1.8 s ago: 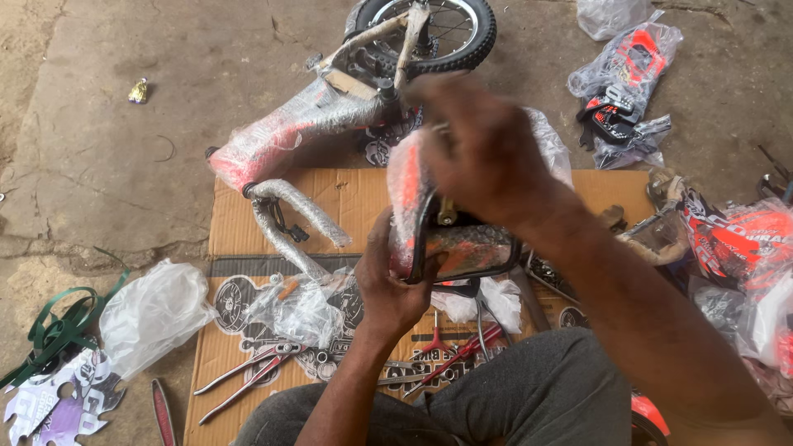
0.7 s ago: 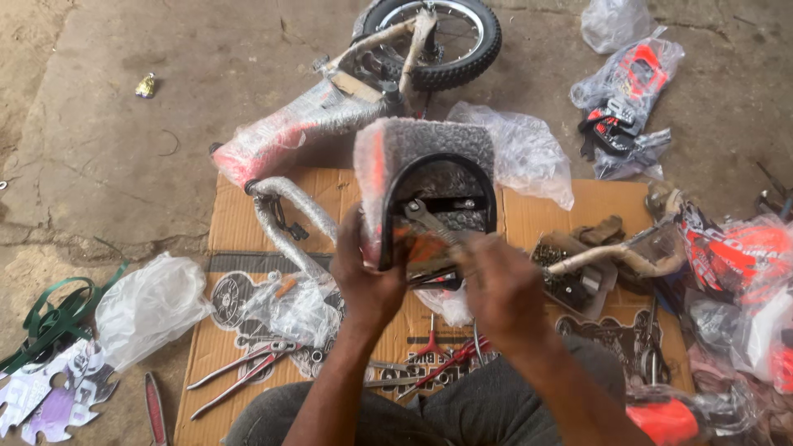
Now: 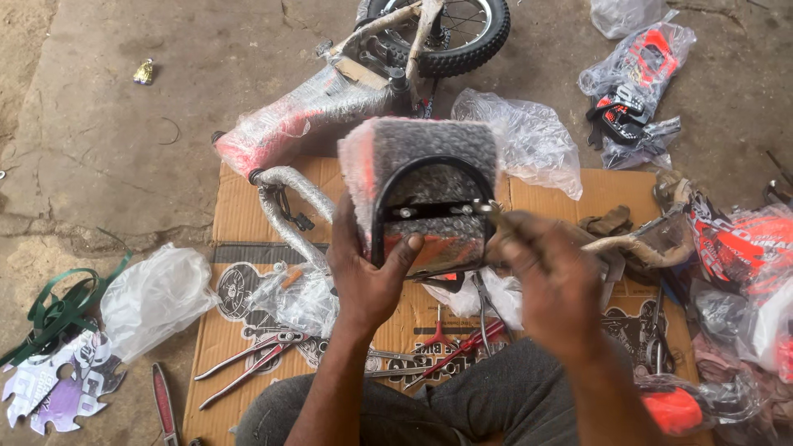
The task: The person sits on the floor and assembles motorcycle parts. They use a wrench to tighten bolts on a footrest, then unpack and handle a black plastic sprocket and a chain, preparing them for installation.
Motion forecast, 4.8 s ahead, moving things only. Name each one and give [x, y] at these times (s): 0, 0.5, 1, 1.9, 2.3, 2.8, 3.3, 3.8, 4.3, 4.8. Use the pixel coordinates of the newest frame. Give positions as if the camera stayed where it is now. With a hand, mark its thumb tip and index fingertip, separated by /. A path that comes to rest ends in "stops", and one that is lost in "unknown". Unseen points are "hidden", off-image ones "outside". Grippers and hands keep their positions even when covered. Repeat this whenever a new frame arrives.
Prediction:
bubble-wrapped seat with black metal rack: [421, 196] [440, 200] [443, 197] [445, 199] [444, 198] [439, 204] [409, 185] [375, 161] [374, 181] [399, 184]
small silver wrench: [506, 224] [497, 219] [493, 212] [522, 200] [511, 216] [494, 207] [477, 199] [474, 174] [472, 148] [476, 172]
left hand: [422, 237]/[359, 179] [445, 256]/[404, 191] [454, 248]/[409, 192] [449, 244]/[405, 191] [448, 244]/[400, 190] [438, 245]/[383, 192] [407, 230]/[347, 188] [384, 224]/[340, 183] [380, 216]/[331, 187] [400, 228]/[343, 189]
right hand: [506, 245]/[503, 220] [491, 227]/[495, 203] [488, 210]/[513, 208] [529, 202]/[525, 190] [515, 218]/[527, 209] [428, 126]/[429, 114] [512, 225]/[485, 191] [380, 237]/[401, 216] [505, 109]/[507, 105] [495, 147]/[500, 139]

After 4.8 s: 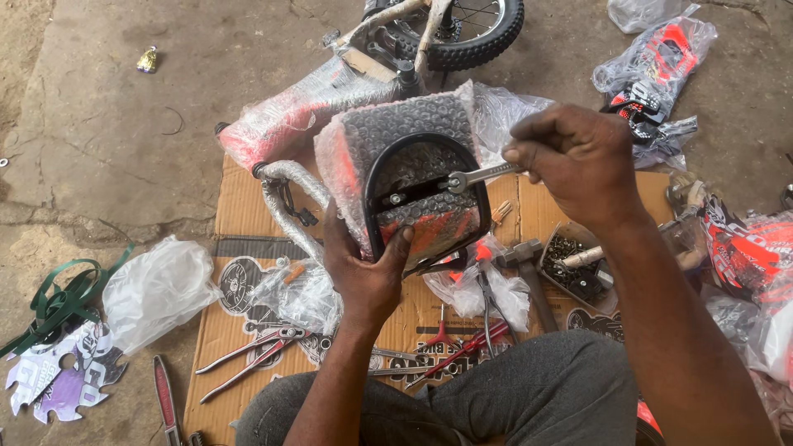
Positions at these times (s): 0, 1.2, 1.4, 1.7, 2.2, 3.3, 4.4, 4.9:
bubble-wrapped seat with black metal rack: [406, 183] [442, 193] [443, 192] [442, 195] [450, 198] [425, 243] [419, 250] [416, 244]
small silver wrench: [487, 173] [467, 206] [465, 207] [459, 227] [520, 203] hidden hidden [480, 205]
left hand: [407, 230]/[348, 188] [445, 244]/[381, 199] [442, 242]/[381, 196] [437, 245]/[375, 198] [439, 246]/[383, 196] [408, 229]/[398, 227] [373, 232]/[394, 236] [403, 224]/[394, 221]
right hand: [509, 148]/[514, 139] [488, 198]/[484, 187] [485, 195]/[487, 185] [484, 231]/[489, 226] [542, 197]/[546, 184] [474, 232]/[471, 224] [458, 225]/[453, 211] [472, 225]/[478, 199]

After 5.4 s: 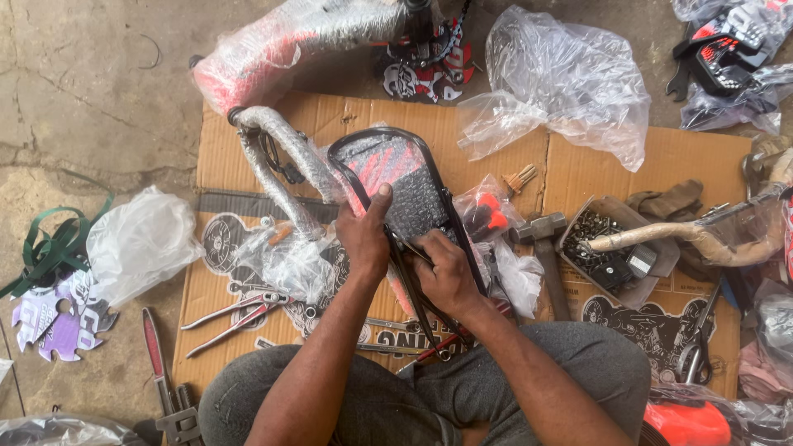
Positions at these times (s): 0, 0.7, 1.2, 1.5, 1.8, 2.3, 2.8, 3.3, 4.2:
bubble-wrapped seat with black metal rack: [403, 208] [403, 196] [409, 188] [399, 180] [399, 172] [387, 164] [391, 160] [394, 159] [386, 157]
small silver wrench: [416, 250] [420, 237] [432, 245] [425, 244] [415, 243] [467, 249] [431, 237] stops
left hand: [384, 188]/[377, 189] [386, 183]/[383, 188] [401, 191]/[386, 196] [391, 190]/[358, 181] [406, 195]/[381, 188] [390, 191]/[362, 177] [400, 189]/[368, 205] [404, 188]/[373, 203] [396, 192]/[371, 195]
right hand: [416, 257]/[413, 245] [431, 244]/[423, 231] [455, 238]/[446, 236] [441, 274]/[443, 257] [408, 256]/[415, 242] [479, 265]/[480, 254] [450, 235]/[453, 227] [459, 234]/[461, 231] [457, 228]/[458, 225]

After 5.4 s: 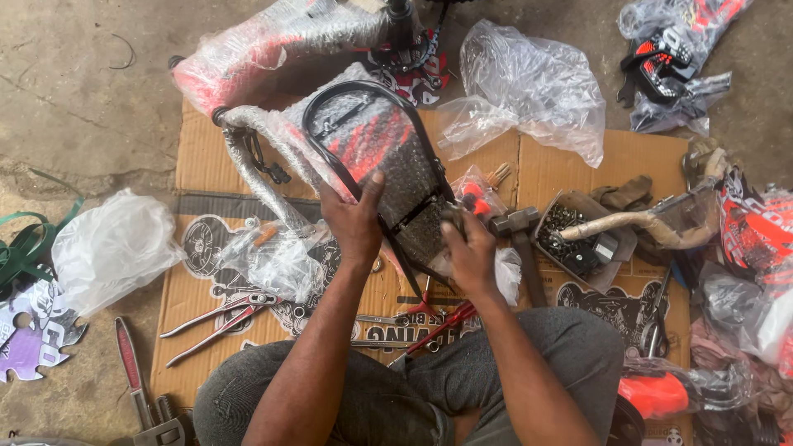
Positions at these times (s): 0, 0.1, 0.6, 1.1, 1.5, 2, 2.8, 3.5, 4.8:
small silver wrench: [451, 216] [440, 206] [434, 192] [450, 210] [445, 209] [438, 199] [437, 198] [463, 228] [420, 228]
left hand: [378, 172]/[347, 168] [379, 172]/[352, 168] [382, 177]/[360, 180] [380, 177]/[361, 188] [380, 177]/[359, 176] [384, 177]/[363, 178] [385, 180]/[351, 174] [385, 180]/[358, 169] [396, 185]/[371, 178]
right hand: [443, 230]/[442, 219] [439, 217]/[445, 202] [431, 197]/[441, 195] [433, 225]/[442, 204] [432, 223]/[442, 203] [436, 202]/[443, 195] [434, 199]/[443, 198] [462, 243]/[463, 227] [412, 234]/[414, 226]

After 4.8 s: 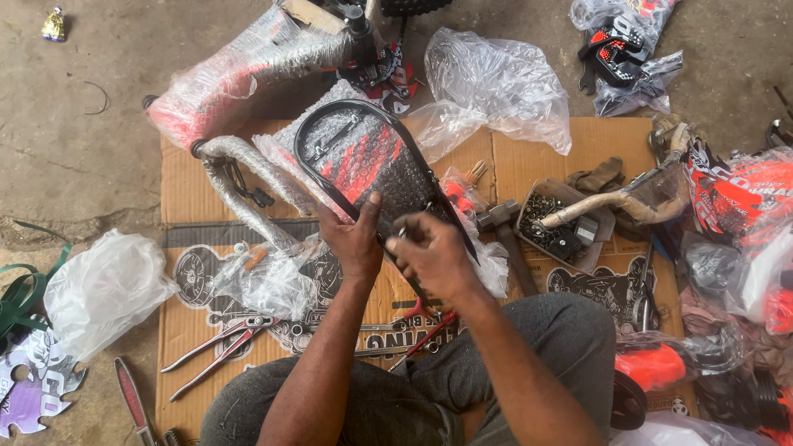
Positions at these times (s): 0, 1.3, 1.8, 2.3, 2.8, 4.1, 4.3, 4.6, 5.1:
small silver wrench: [403, 233] [420, 232] [438, 230] [412, 235] [447, 227] [452, 225] [444, 229] [397, 223] [447, 218]
right hand: [395, 239]/[397, 231] [421, 262]/[423, 239] [451, 247]/[446, 248] [403, 240]/[401, 223] [460, 239]/[460, 236] [469, 234]/[467, 235] [458, 239]/[454, 243] [406, 240]/[399, 250] [461, 225]/[458, 226]

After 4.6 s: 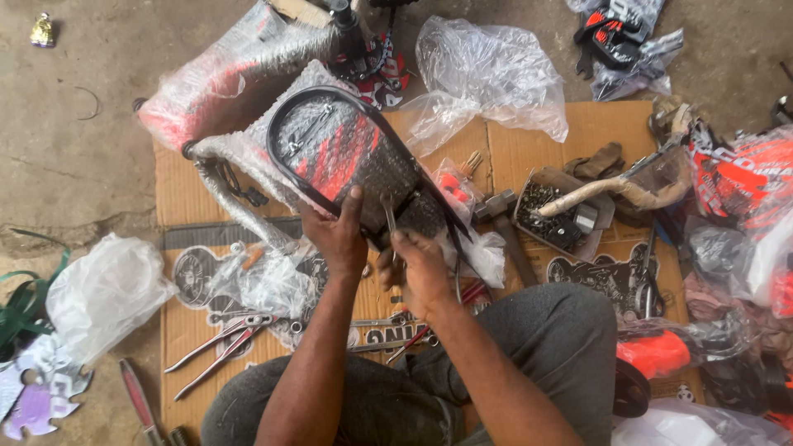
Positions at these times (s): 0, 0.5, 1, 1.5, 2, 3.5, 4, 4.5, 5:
bubble-wrapped seat with black metal rack: [351, 161] [357, 161] [357, 162] [372, 159] [372, 164] [369, 163] [369, 165] stops
small silver wrench: [390, 218] [442, 211] [436, 217] [388, 229] [454, 219] [435, 228] [429, 231] [458, 205] [461, 222]
left hand: [353, 188]/[328, 182] [366, 194]/[336, 185] [367, 189]/[327, 173] [386, 196]/[352, 184] [383, 195]/[353, 189] [384, 197]/[353, 189] [382, 197]/[354, 194] [383, 195]/[355, 193] [379, 196]/[351, 189]
right hand: [400, 235]/[393, 245] [456, 217]/[454, 218] [441, 220]/[437, 234] [394, 257]/[386, 257] [469, 229]/[471, 228] [437, 242]/[429, 248] [414, 254]/[427, 233] [481, 198]/[477, 204] [488, 233]/[491, 226]

